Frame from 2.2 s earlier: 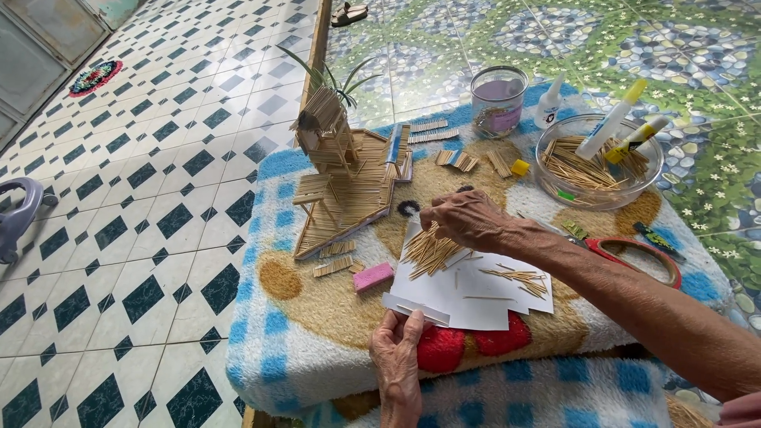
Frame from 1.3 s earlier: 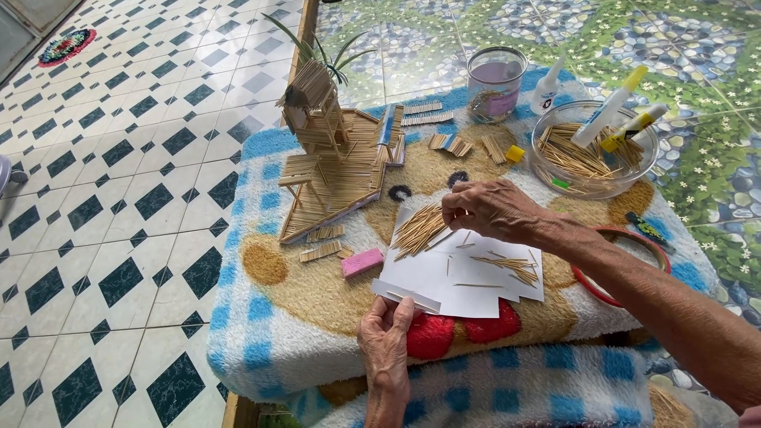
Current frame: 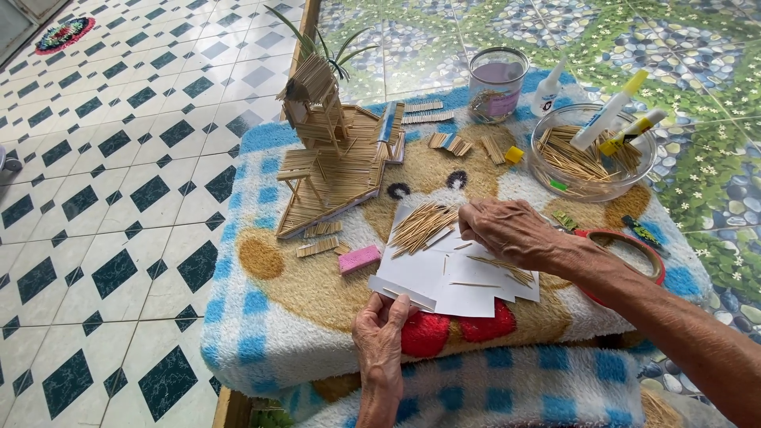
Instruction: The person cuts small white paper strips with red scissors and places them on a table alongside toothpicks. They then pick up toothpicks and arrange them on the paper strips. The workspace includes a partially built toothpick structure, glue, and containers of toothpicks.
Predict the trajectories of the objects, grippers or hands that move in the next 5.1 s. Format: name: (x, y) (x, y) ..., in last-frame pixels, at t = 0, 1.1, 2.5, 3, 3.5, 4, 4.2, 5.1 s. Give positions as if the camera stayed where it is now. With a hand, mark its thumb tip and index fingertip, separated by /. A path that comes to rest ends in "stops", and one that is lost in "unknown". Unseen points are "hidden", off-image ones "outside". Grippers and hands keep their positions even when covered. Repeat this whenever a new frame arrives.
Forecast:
white paper strip: (402, 294) (399, 294) (390, 292) (403, 311) (395, 314) (426, 325) (421, 333) (416, 348)
red-handled scissors: (594, 244) (594, 244) (594, 244) (594, 244) (594, 244) (581, 248) (585, 250) (539, 372)
long toothpick: (474, 284) (474, 284) hidden (409, 307) hidden hidden hidden hidden
left hand: (405, 297)/(400, 281) (402, 296)/(398, 282) (401, 295)/(404, 295) (410, 315)/(413, 313) (403, 319)/(399, 312) (441, 333)/(434, 319) (439, 338)/(432, 323) (454, 357)/(420, 318)
right hand: (472, 228)/(474, 234) (470, 237)/(476, 241) (408, 299)/(414, 294) (425, 316)/(426, 315) (431, 221)/(432, 219) (599, 279)/(600, 252) (596, 278)/(607, 257) (550, 417)/(542, 348)

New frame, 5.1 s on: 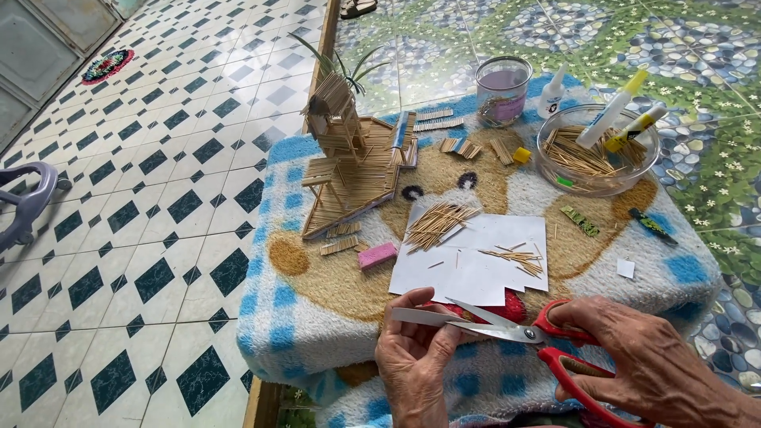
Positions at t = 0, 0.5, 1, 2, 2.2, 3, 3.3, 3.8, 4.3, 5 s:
left hand: (461, 324)/(431, 293) (458, 322)/(427, 289) (461, 321)/(430, 291) (458, 319)/(432, 293) (458, 318)/(430, 292) (460, 317)/(432, 293) (458, 322)/(433, 294) (461, 324)/(435, 297) (459, 325)/(436, 298) (466, 327)/(448, 300)
right hand: (554, 383)/(546, 322) (543, 390)/(537, 327) (540, 393)/(535, 328) (540, 373)/(531, 326) (537, 378)/(531, 323) (542, 372)/(532, 324) (542, 370)/(534, 328) (537, 408)/(536, 328) (537, 390)/(542, 327) (532, 405)/(536, 330)

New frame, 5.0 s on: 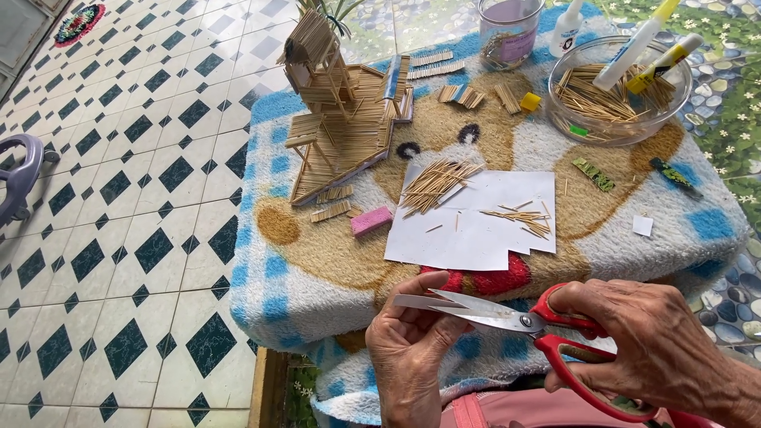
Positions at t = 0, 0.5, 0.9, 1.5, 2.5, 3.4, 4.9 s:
white paper strip: (428, 304) (426, 299) (433, 308) (448, 312) (463, 321) (474, 329) (500, 345)
left hand: (470, 311)/(449, 279) (457, 308)/(441, 276) (467, 311)/(444, 278) (464, 311)/(446, 278) (465, 312)/(448, 276) (456, 314)/(434, 267) (479, 324)/(461, 276)
right hand: (542, 388)/(548, 307) (542, 376)/(550, 306) (540, 384)/(545, 310) (538, 385)/(545, 310) (536, 380)/(545, 316) (536, 381)/(545, 317) (543, 387)/(557, 327)

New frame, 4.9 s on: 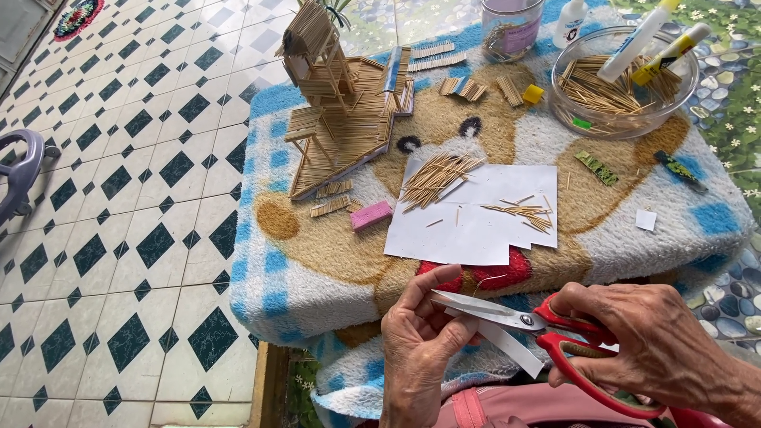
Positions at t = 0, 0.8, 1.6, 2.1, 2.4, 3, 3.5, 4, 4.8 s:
white paper strip: (499, 339) (555, 345) (492, 304) (457, 293) (453, 302) (459, 295) (496, 305) (454, 301) (433, 299)
red-handled scissors: (540, 326) (631, 335) (646, 159) (622, 189) (622, 189) (622, 189) (622, 189) (622, 177) (552, 329)
left hand: (478, 317)/(461, 270) (538, 324)/(523, 282) (482, 286)/(467, 282) (437, 284)/(426, 276) (436, 294)/(427, 284) (390, 297)/(439, 282) (492, 313)/(491, 312) (462, 299)/(457, 299) (445, 300)/(445, 296)
right hand: (542, 381)/(557, 321) (605, 377)/(625, 342) (617, 173)/(654, 169) (589, 217)/(591, 197) (489, 306)/(489, 298) (497, 291)/(504, 302) (542, 270)/(547, 271) (634, 204)/(652, 184) (555, 352)/(559, 298)

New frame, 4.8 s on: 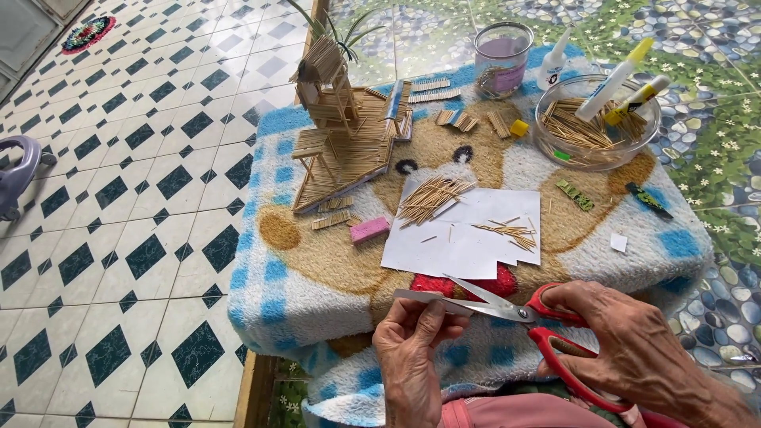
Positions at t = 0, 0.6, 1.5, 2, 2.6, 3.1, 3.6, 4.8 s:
white paper strip: (430, 301) (437, 298) (432, 298) (431, 297) (437, 302) (449, 310) (453, 314) (422, 294)
red-handled scissors: (535, 320) (522, 316) (518, 319) (517, 321) (520, 324) (516, 323) (520, 326) (585, 204)
left hand: (442, 301)/(441, 299) (449, 303)/(448, 297) (448, 303)/(447, 302) (445, 302)/(442, 303) (448, 303)/(447, 305) (443, 301)/(442, 297) (446, 304)/(446, 295) (415, 287)/(416, 285)
right hand: (538, 352)/(542, 304) (522, 346)/(528, 303) (512, 366)/(525, 312) (513, 382)/(526, 314) (514, 372)/(534, 320) (513, 375)/(527, 318) (515, 374)/(534, 321) (582, 218)/(607, 207)

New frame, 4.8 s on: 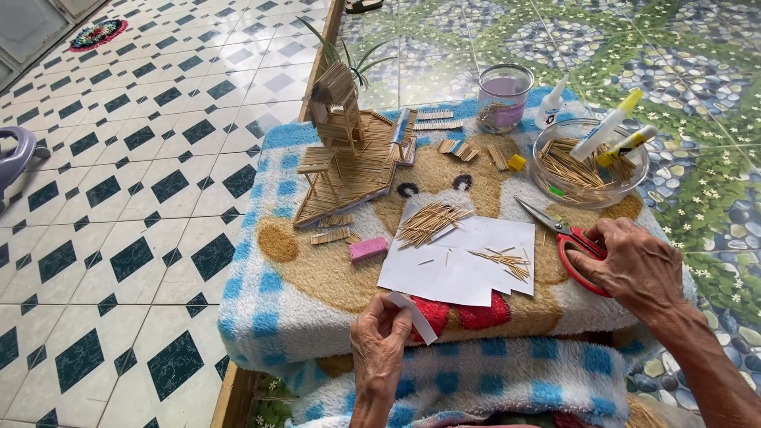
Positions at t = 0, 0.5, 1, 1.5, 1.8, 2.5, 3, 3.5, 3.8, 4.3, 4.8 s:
white paper strip: (415, 316) (424, 323) (424, 326) (425, 327) (423, 321) (397, 320) (395, 321) (395, 317) (396, 316) (399, 314) (432, 264)
short toothpick piece: (426, 262) (426, 262) (426, 262) (426, 262) (426, 262) (426, 262) (426, 262) (427, 255) (461, 257) (462, 251) (462, 251)
left hand: (409, 309)/(410, 307) (421, 313)/(424, 299) (420, 319)/(423, 303) (421, 320)/(424, 311) (418, 313)/(421, 308) (400, 325)/(403, 323) (393, 313)/(391, 302) (393, 310)/(389, 301) (395, 310)/(392, 302) (398, 307)/(394, 299) (431, 265)/(425, 262)
right hand: (569, 252)/(593, 244) (484, 247)/(465, 243) (447, 245)/(452, 243) (458, 238)/(464, 238) (485, 187)/(494, 190) (508, 59)/(514, 54) (430, 231)/(436, 229) (432, 242)/(434, 247) (459, 244)/(468, 245) (478, 223)/(481, 224) (505, 237)/(506, 237)

